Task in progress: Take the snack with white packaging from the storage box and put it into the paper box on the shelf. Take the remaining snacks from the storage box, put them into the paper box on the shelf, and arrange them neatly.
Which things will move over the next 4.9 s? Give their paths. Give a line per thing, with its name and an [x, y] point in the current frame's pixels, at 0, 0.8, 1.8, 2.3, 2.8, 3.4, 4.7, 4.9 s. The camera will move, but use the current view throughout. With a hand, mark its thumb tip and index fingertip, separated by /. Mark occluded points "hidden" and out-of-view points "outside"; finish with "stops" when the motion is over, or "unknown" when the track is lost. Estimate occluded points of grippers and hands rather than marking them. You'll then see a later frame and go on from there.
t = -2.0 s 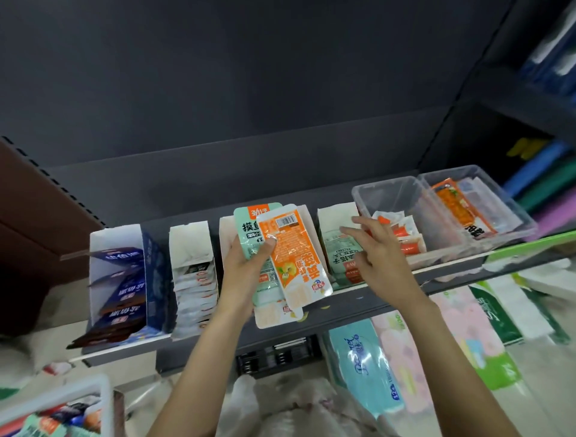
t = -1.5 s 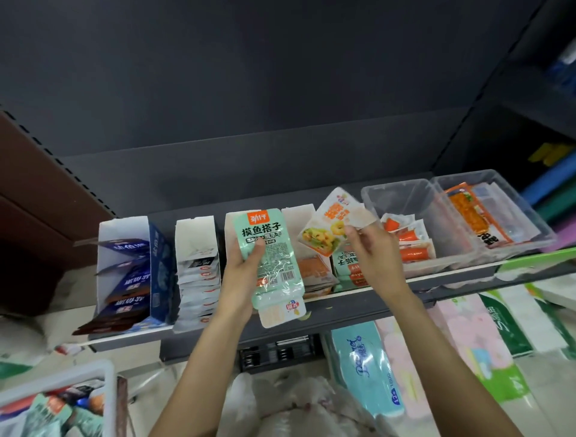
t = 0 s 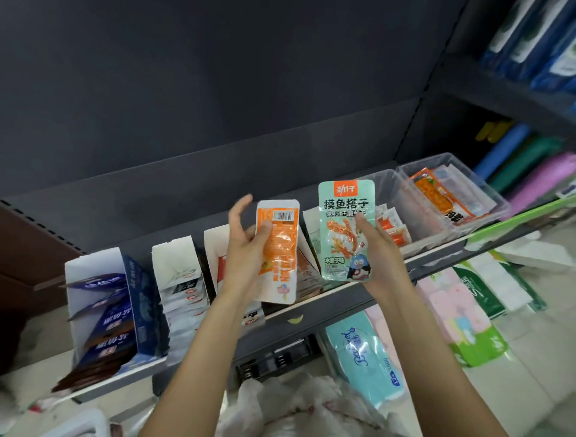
mint green snack packet: [347, 230] [331, 207] [335, 237] [336, 246] [336, 246] hidden hidden hidden
orange and white snack packet: [277, 250] [274, 197] [296, 259] [293, 258] [293, 258] hidden hidden hidden
left hand: [266, 216]/[254, 196] [267, 213]/[271, 235] [288, 261]/[290, 251] [293, 276]/[295, 255] [220, 321]/[224, 328] outside outside outside
right hand: [352, 216]/[345, 213] [348, 202]/[353, 200] [351, 224]/[334, 221] [348, 245]/[331, 230] [296, 294]/[281, 293] outside outside outside

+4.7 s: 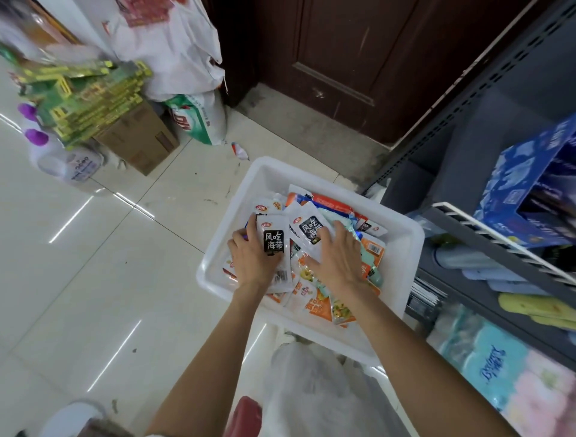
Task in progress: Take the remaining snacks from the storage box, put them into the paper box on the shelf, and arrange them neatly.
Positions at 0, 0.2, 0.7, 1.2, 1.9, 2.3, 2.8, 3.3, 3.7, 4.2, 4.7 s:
white seaweed snack packet: hidden hidden [374, 309] [407, 261] outside outside outside outside outside hidden hidden
white seaweed snack packet: [312, 230] [313, 231] [361, 245] [344, 253] [477, 283] outside outside outside outside outside hidden
white seaweed snack packet: [274, 248] [262, 242] [280, 243] [316, 232] [464, 253] [524, 244] outside outside outside outside outside
left hand: [280, 249]/[250, 214] [267, 245]/[243, 216] [278, 244]/[265, 222] [346, 246]/[329, 224] [486, 278]/[493, 251] outside outside outside outside outside outside
right hand: [304, 255]/[320, 229] [305, 255]/[324, 222] [379, 260]/[342, 247] [418, 258]/[413, 242] outside outside outside outside outside outside outside

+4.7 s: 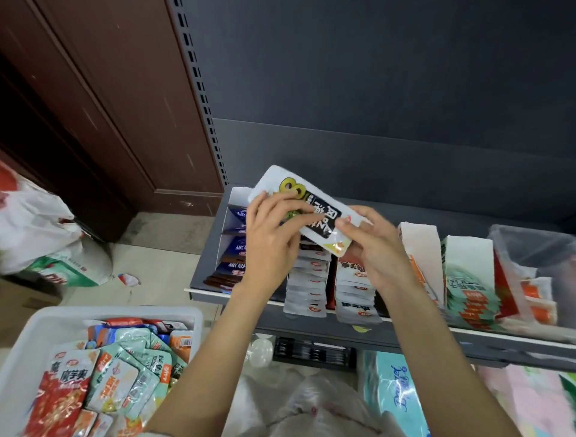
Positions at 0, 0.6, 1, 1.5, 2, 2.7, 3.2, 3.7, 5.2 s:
white seaweed snack packet: [309, 210] [311, 226] [308, 242] hidden hidden hidden hidden hidden hidden
red and white snack packet: [65, 390] [65, 390] [65, 390] [65, 390] [71, 378] [67, 366] [56, 339] [45, 358] [343, 337]
mint green snack packet: hidden hidden hidden hidden hidden [132, 384] [112, 384] [136, 340] [535, 341]
mint green snack packet: hidden hidden hidden hidden hidden [111, 339] [80, 326] [46, 328] [426, 362]
orange and white snack packet: [113, 386] [113, 386] [113, 386] [113, 386] [113, 386] [116, 368] [83, 365] [65, 358] [390, 356]
left hand: [287, 220]/[314, 204] [298, 250]/[305, 240] [298, 257]/[298, 239] [120, 421]/[118, 408] [62, 394]/[44, 376] [65, 377]/[55, 357] [31, 347]/[53, 327] [60, 354]/[49, 327] [384, 346]/[367, 306]
right hand: [336, 220]/[338, 211] [323, 214]/[309, 203] [315, 228]/[313, 210] [204, 376]/[199, 375] [129, 376]/[149, 344] [138, 351]/[145, 343] [121, 345]/[112, 341] [146, 339]/[149, 334] [562, 359]/[570, 352]

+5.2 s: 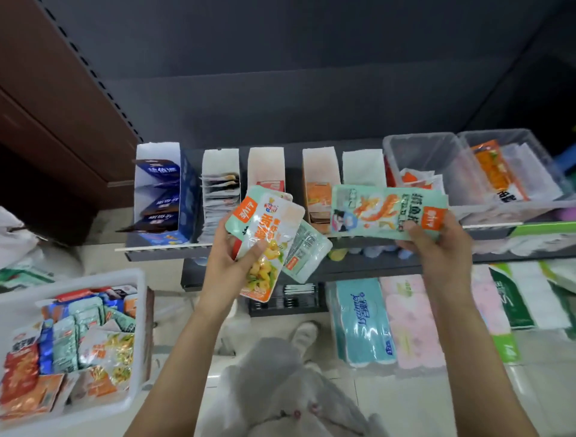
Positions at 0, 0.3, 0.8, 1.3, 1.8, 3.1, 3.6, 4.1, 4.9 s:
red and white snack packet: [236, 246] [278, 199] [300, 177] [321, 157] [325, 172] [216, 179] [255, 166] [265, 184] [267, 182]
mint green snack packet: [389, 213] [380, 163] hidden hidden hidden hidden hidden hidden hidden
mint green snack packet: [301, 248] [340, 208] [354, 190] [353, 155] [382, 147] [322, 161] [339, 145] [314, 145] [231, 182]
orange and white snack packet: [268, 248] [307, 204] [320, 186] [352, 194] [374, 189] [327, 199] [334, 187] [315, 188] [325, 162]
left hand: [265, 242]/[246, 213] [305, 199]/[291, 173] [319, 180]/[303, 157] [324, 170]/[312, 149] [336, 181]/[315, 158] [212, 175]/[202, 160] [251, 166]/[242, 162] [259, 192]/[273, 174] [215, 178]/[211, 169]
right hand: [407, 221]/[411, 213] [413, 166]/[406, 158] [383, 168]/[368, 166] [362, 178]/[374, 166] [384, 171]/[400, 160] [337, 185]/[339, 167] [349, 172]/[359, 155] [330, 171]/[331, 161] [338, 152]/[338, 145]

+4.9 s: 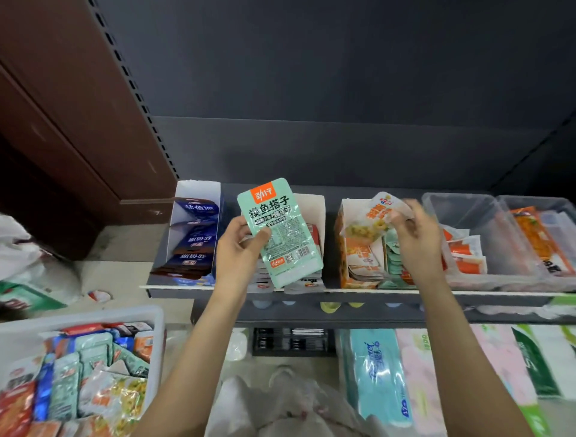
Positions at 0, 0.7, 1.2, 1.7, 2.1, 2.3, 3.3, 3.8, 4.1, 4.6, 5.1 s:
mint green snack packet: [280, 232] [314, 211] [355, 191] [433, 220] [400, 241] [411, 243] hidden hidden hidden hidden hidden
orange and white snack packet: [375, 219] [358, 243] [362, 244] [362, 244] [362, 244] [362, 244] hidden hidden hidden hidden hidden
orange and white snack packet: hidden hidden hidden hidden hidden hidden [95, 394] [113, 381] [113, 371] [80, 368] [133, 345]
orange and white snack packet: hidden hidden hidden hidden hidden hidden hidden hidden [83, 378] [41, 402] [89, 370]
orange and white snack packet: hidden hidden hidden hidden hidden hidden hidden hidden [37, 402] [30, 378] [82, 338]
left hand: [265, 228]/[263, 219] [305, 213]/[304, 204] [347, 205]/[349, 194] [386, 246]/[391, 223] [384, 252]/[393, 235] [365, 248]/[364, 247] outside/[41, 419] [73, 424]/[73, 404] [44, 389]/[40, 394] [12, 353]/[28, 357] [99, 368]/[99, 338]
right hand: [393, 212]/[391, 204] [373, 249]/[357, 235] [393, 236]/[384, 216] [462, 218]/[459, 218] [421, 242]/[403, 222] [439, 251]/[425, 232] [109, 403]/[109, 384] [109, 392]/[124, 368] [103, 370]/[111, 358] [63, 368]/[82, 348] [122, 342]/[132, 327]

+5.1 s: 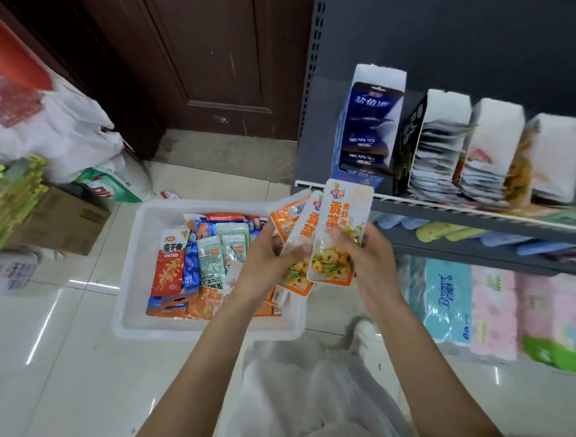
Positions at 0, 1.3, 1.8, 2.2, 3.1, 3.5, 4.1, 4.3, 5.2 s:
orange and white snack packet: [340, 232] [562, 167] hidden hidden hidden hidden hidden hidden hidden
orange and white snack packet: [302, 248] outside outside outside outside hidden hidden hidden hidden
orange and white snack packet: [288, 218] [554, 120] [564, 143] outside outside [570, 132] [571, 134] [571, 134] hidden
left hand: [312, 247]/[300, 221] [574, 137]/[559, 124] [561, 137]/[559, 113] [561, 138]/outside [567, 138]/[559, 107] [542, 160]/[540, 135] outside [520, 179]/[509, 182] [176, 267]/[157, 258]
right hand: [332, 227]/[334, 216] outside outside outside outside outside outside [575, 191]/[553, 177] [239, 267]/[239, 251]

